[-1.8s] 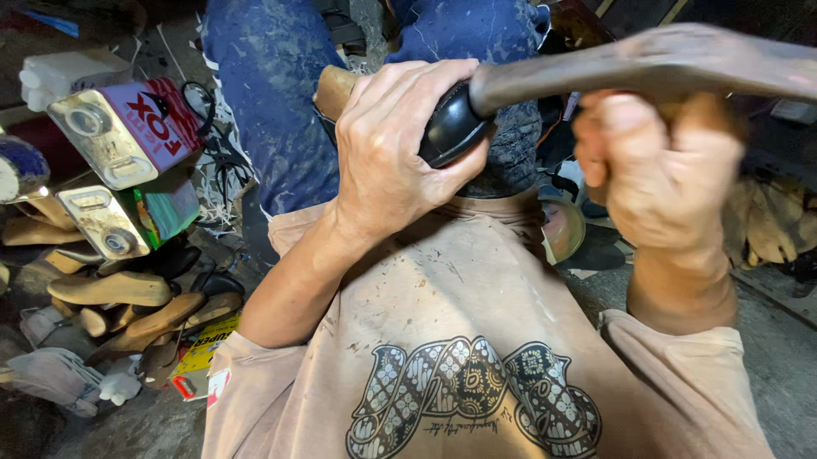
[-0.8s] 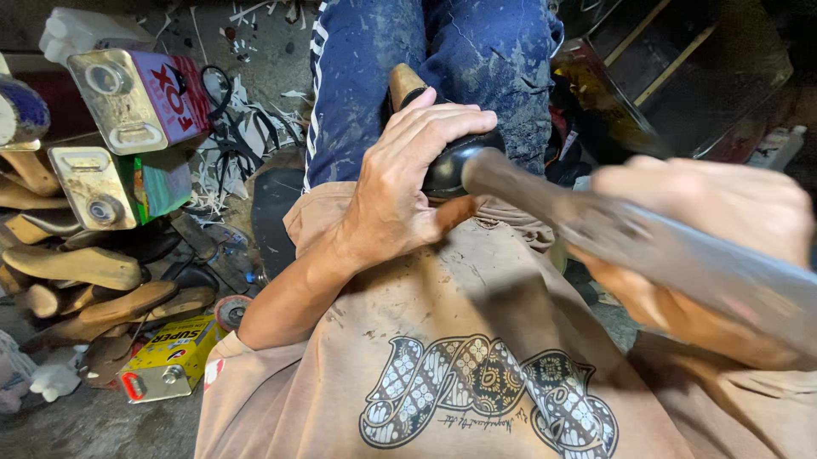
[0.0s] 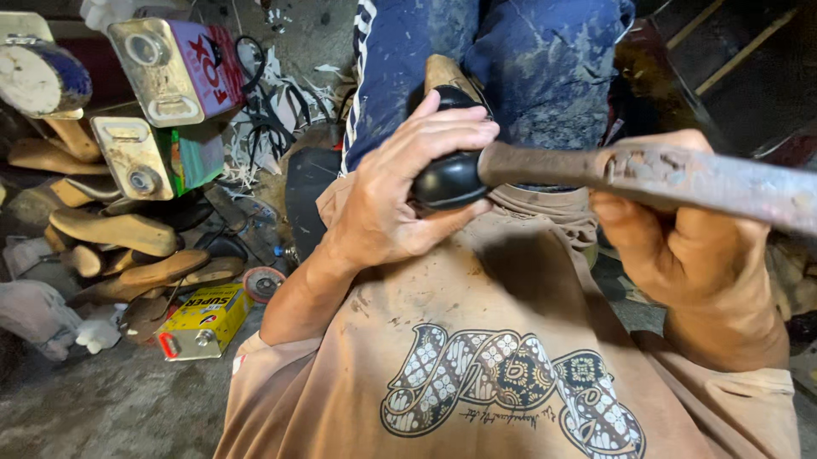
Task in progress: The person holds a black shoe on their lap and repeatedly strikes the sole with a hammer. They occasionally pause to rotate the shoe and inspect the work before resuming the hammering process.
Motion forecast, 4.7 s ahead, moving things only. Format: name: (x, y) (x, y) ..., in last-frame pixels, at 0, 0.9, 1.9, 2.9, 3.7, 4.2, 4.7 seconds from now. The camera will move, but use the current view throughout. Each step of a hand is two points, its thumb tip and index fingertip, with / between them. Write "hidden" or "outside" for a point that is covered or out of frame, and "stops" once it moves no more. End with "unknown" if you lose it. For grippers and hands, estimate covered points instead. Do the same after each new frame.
black leather shoe on wooden last: (452, 145) (447, 139) (426, 135) (505, 117) (495, 119) stops
cobbler's hammer: (648, 176) (577, 208) (571, 145) (776, 176) (771, 147) (720, 178) (758, 170)
left hand: (494, 211)/(487, 145) (460, 225)/(454, 155) (408, 214)/(397, 156) (614, 167)/(586, 101) (617, 159)/(584, 102) (622, 152)/(584, 106) (623, 152)/(584, 104)
right hand: (615, 200)/(614, 172) (557, 225)/(559, 219) (536, 169)/(532, 166) (732, 188)/(728, 174) (725, 168)/(744, 143) (691, 187)/(692, 176) (702, 182)/(714, 159)

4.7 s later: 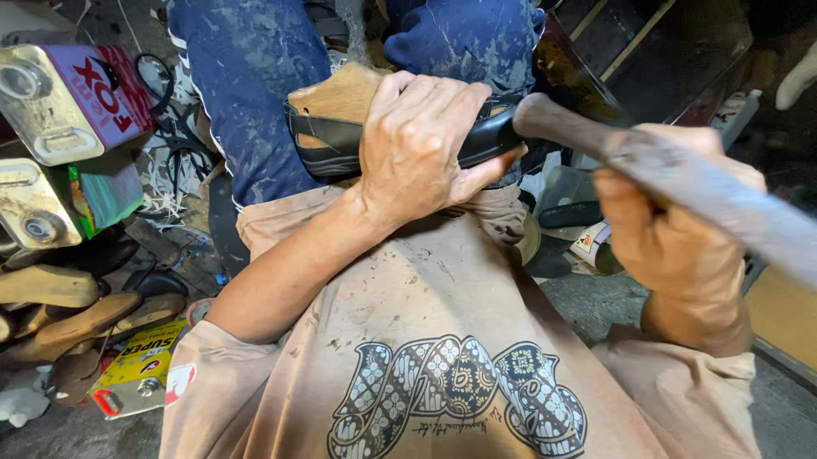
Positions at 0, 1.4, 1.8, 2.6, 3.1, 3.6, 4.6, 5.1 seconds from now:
black leather shoe on wooden last: (401, 130) (427, 121) (428, 126) (435, 125) (428, 143) (408, 175) (379, 179) (349, 173)
cobbler's hammer: (645, 158) (629, 169) (703, 140) (663, 98) (636, 99) (644, 225) (521, 226) (503, 178)
left hand: (526, 154)/(485, 109) (524, 150)/(494, 100) (510, 150)/(486, 105) (512, 150)/(487, 103) (478, 183)/(464, 117) (457, 230)/(444, 162) (416, 244)/(404, 170) (357, 241)/(351, 175)
right hand: (599, 175)/(609, 150) (587, 166)/(594, 141) (638, 164)/(639, 136) (600, 130)/(602, 101) (592, 118)/(588, 129) (584, 228)/(588, 214) (500, 238)/(508, 196) (481, 204)/(484, 177)

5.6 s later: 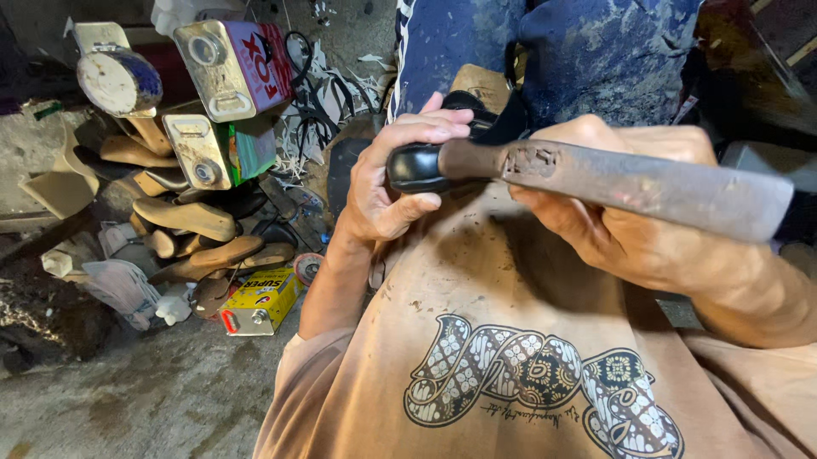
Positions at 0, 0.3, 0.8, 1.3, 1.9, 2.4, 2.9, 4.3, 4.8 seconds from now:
black leather shoe on wooden last: (460, 133) (449, 133) (445, 137) (390, 143) (346, 136) (333, 127) (294, 103) (670, 312) (699, 298)
cobbler's hammer: (555, 171) (543, 168) (594, 140) (624, 187) (608, 197) stops
left hand: (435, 207)/(444, 142) (425, 205)/(436, 142) (409, 211)/(423, 148) (300, 113)/(406, 51) (259, 102)/(337, 48) (249, 106)/(315, 53) (244, 132)/(230, 95) (534, 299)/(639, 238) (510, 283)/(655, 224)
right hand: (529, 198)/(538, 164) (525, 188)/(524, 159) (554, 175)/(568, 144) (608, 200)/(626, 218) (703, 172)/(718, 173) (638, 174)/(646, 171) (602, 167)/(614, 173) outside unknown

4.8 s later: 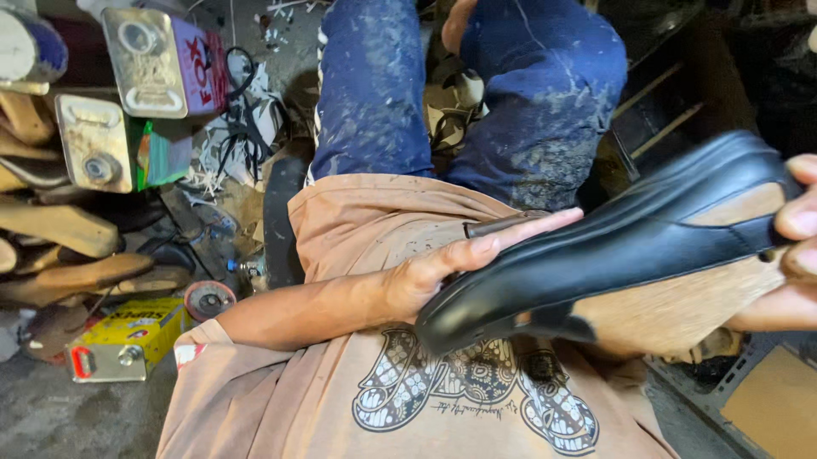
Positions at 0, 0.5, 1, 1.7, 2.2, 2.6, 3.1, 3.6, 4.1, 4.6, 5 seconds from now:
black leather shoe on wooden last: (619, 261) (610, 251) (551, 266) (585, 203) (626, 199) (546, 260) (532, 263) (497, 182) (483, 126) (479, 136) (476, 139)
cobbler's hammer: (517, 224) (517, 224) (517, 224) (517, 224) (517, 224) (517, 224) (517, 224) (517, 224) (534, 217) (686, 219) (658, 173)
left hand: (495, 245)/(580, 223) (491, 260)/(565, 212) (571, 157)/(646, 146) (496, 259)/(506, 94) (511, 218)/(568, 181) (540, 108)/(641, 88) (494, 110)/(614, 104) (471, 209)/(524, 126) (527, 172)/(538, 96) (541, 170)/(538, 125) (539, 168)/(539, 127)

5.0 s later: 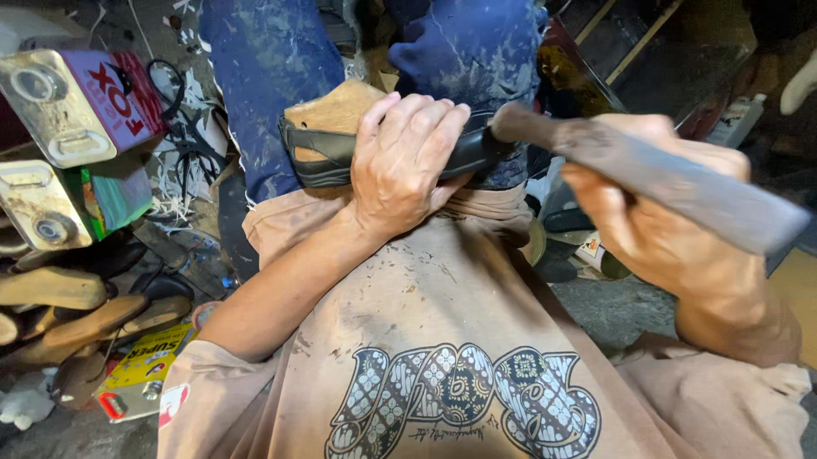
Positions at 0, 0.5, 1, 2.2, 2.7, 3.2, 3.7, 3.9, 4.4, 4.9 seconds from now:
black leather shoe on wooden last: (396, 140) (412, 137) (400, 124) (422, 132) (426, 132) (424, 130) (421, 127) (420, 129) (425, 129) (436, 139)
cobbler's hammer: (600, 150) (685, 117) (555, 159) (619, 128) (628, 134) (629, 100) (635, 131) (619, 150) (564, 125) (694, 168)
left hand: (476, 156)/(464, 110) (511, 154)/(483, 94) (499, 146)/(476, 94) (508, 147)/(484, 104) (508, 147)/(485, 103) (509, 149)/(485, 103) (476, 164)/(455, 107) (480, 166)/(458, 105) (483, 166)/(451, 103) (504, 162)/(478, 100)
right hand: (571, 166)/(574, 145) (655, 147)/(654, 121) (549, 172)/(560, 153) (603, 150)/(628, 110) (582, 153)/(595, 124) (598, 117)/(573, 134) (600, 155)/(591, 145) (571, 175)/(568, 136) (536, 140)/(544, 116) (676, 207)/(629, 209)

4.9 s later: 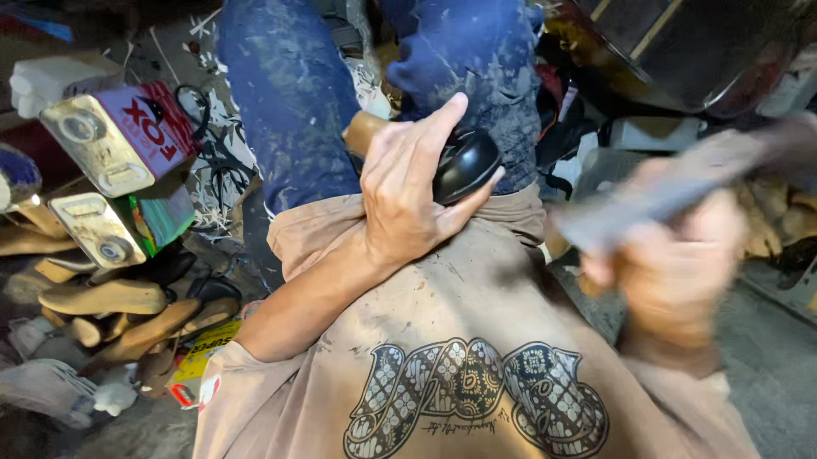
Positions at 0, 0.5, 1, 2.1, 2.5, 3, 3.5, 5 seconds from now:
black leather shoe on wooden last: (428, 156) (437, 155) (432, 154) (431, 156) (427, 156) (424, 158) (424, 158) (347, 228)
cobbler's hammer: (696, 176) (591, 238) (575, 225) (600, 219) (555, 228) (621, 162) (584, 190) (586, 155)
left hand: (501, 170)/(465, 114) (487, 179)/(478, 127) (488, 178)/(476, 126) (484, 169)/(469, 127) (475, 175)/(465, 132) (485, 172)/(457, 135) (473, 179)/(456, 137) (403, 268)/(369, 207)
right hand: (677, 219)/(629, 219) (555, 246)/(554, 252) (539, 246)/(561, 219) (553, 230)/(547, 218) (524, 236)/(538, 215) (579, 189)/(562, 188) (542, 205)/(543, 226) (583, 244)/(558, 149)

